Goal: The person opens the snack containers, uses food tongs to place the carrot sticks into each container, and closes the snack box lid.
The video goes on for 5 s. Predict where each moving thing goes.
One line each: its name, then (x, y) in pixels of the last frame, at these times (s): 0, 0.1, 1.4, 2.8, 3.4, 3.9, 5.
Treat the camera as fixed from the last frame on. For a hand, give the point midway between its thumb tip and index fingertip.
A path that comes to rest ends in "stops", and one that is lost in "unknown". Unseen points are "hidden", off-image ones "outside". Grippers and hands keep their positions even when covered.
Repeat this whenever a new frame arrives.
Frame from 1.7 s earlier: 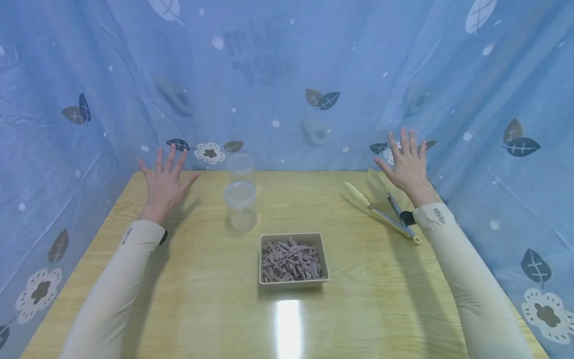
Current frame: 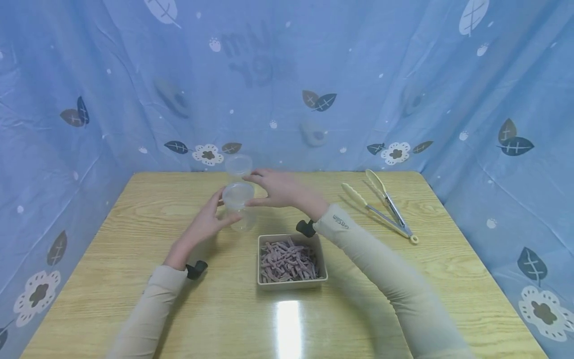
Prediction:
clear plastic jar: (240, 210) (240, 211) (246, 208) (277, 210) (280, 219) (280, 222) (278, 210)
round translucent lid: (239, 194) (238, 195) (246, 189) (282, 192) (285, 200) (283, 202) (282, 193)
left hand: (233, 199) (237, 201) (247, 195) (280, 198) (284, 208) (284, 209) (280, 199)
right hand: (245, 191) (241, 196) (248, 191) (274, 191) (280, 202) (291, 203) (279, 196)

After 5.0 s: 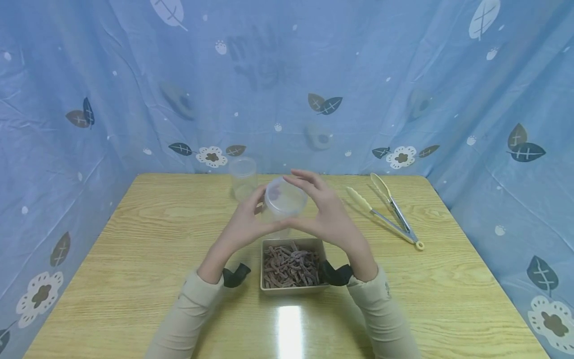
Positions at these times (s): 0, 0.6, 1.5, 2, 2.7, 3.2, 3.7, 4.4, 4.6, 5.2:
clear plastic jar: (283, 214) (280, 214) (283, 234) (284, 251) (270, 208) (266, 202) (270, 195) (273, 191) stops
round translucent lid: (286, 196) (285, 196) (285, 214) (287, 224) (297, 191) (301, 189) (307, 195) stops
left hand: (285, 203) (283, 202) (283, 222) (281, 233) (270, 200) (266, 194) (271, 186) (275, 183) stops
right hand: (284, 201) (285, 199) (290, 218) (295, 225) (302, 193) (307, 190) (312, 196) stops

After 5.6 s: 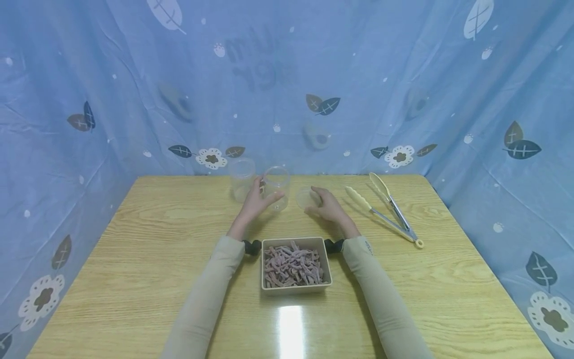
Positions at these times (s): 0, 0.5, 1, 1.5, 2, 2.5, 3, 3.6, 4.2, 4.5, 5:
clear plastic jar: (243, 181) (243, 181) (243, 181) (243, 181) (242, 181) (242, 181) (242, 182) (241, 181) (243, 185) (251, 193) (261, 200)
round translucent lid: (242, 168) (242, 168) (242, 168) (242, 168) (241, 168) (242, 168) (242, 170) (239, 167) (243, 169) (252, 175) (265, 183)
left hand: (273, 183) (265, 187) (250, 189) (236, 184) (238, 180) (242, 177) (242, 178) (240, 176) (243, 178) (250, 183) (262, 192)
right hand: (310, 197) (307, 188) (292, 175) (265, 170) (252, 168) (249, 169) (247, 171) (246, 168) (250, 170) (255, 174) (266, 184)

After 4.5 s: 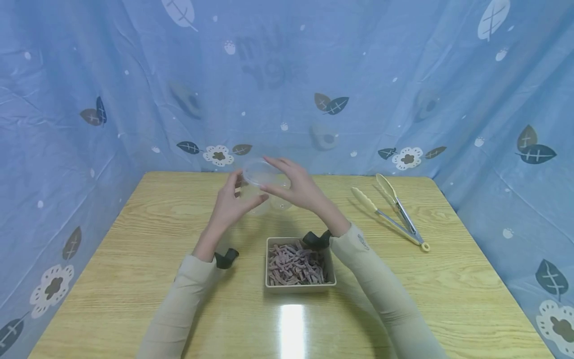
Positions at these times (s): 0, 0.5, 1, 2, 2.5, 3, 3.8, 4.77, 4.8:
clear plastic jar: (258, 190) (269, 198) (281, 203) (285, 209) (286, 212) (287, 218) (286, 211) (287, 220) (287, 220)
round translucent lid: (260, 173) (273, 181) (285, 185) (288, 192) (289, 196) (285, 201) (289, 194) (290, 201) (290, 201)
left hand: (258, 181) (269, 190) (282, 195) (285, 199) (287, 203) (288, 208) (289, 202) (293, 210) (293, 210)
right hand: (263, 172) (274, 182) (286, 187) (290, 194) (292, 197) (289, 204) (289, 194) (291, 202) (291, 203)

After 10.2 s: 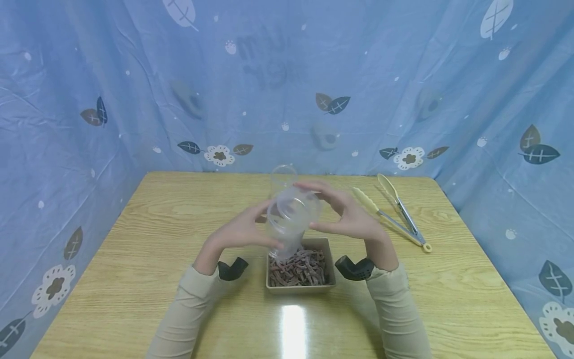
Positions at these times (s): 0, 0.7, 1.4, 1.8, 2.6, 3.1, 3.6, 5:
clear plastic jar: (286, 229) (266, 206) (263, 205) (263, 205) (261, 207) (259, 209) (253, 214) (244, 232)
round translucent lid: (299, 204) (312, 193) (317, 205) (319, 216) (321, 222) stops
left hand: (288, 221) (268, 202) (266, 199) (265, 200) (264, 201) (263, 203) (256, 210) (247, 229)
right hand: (305, 207) (318, 195) (321, 206) (323, 214) (324, 222) (333, 211) (366, 203) (397, 216)

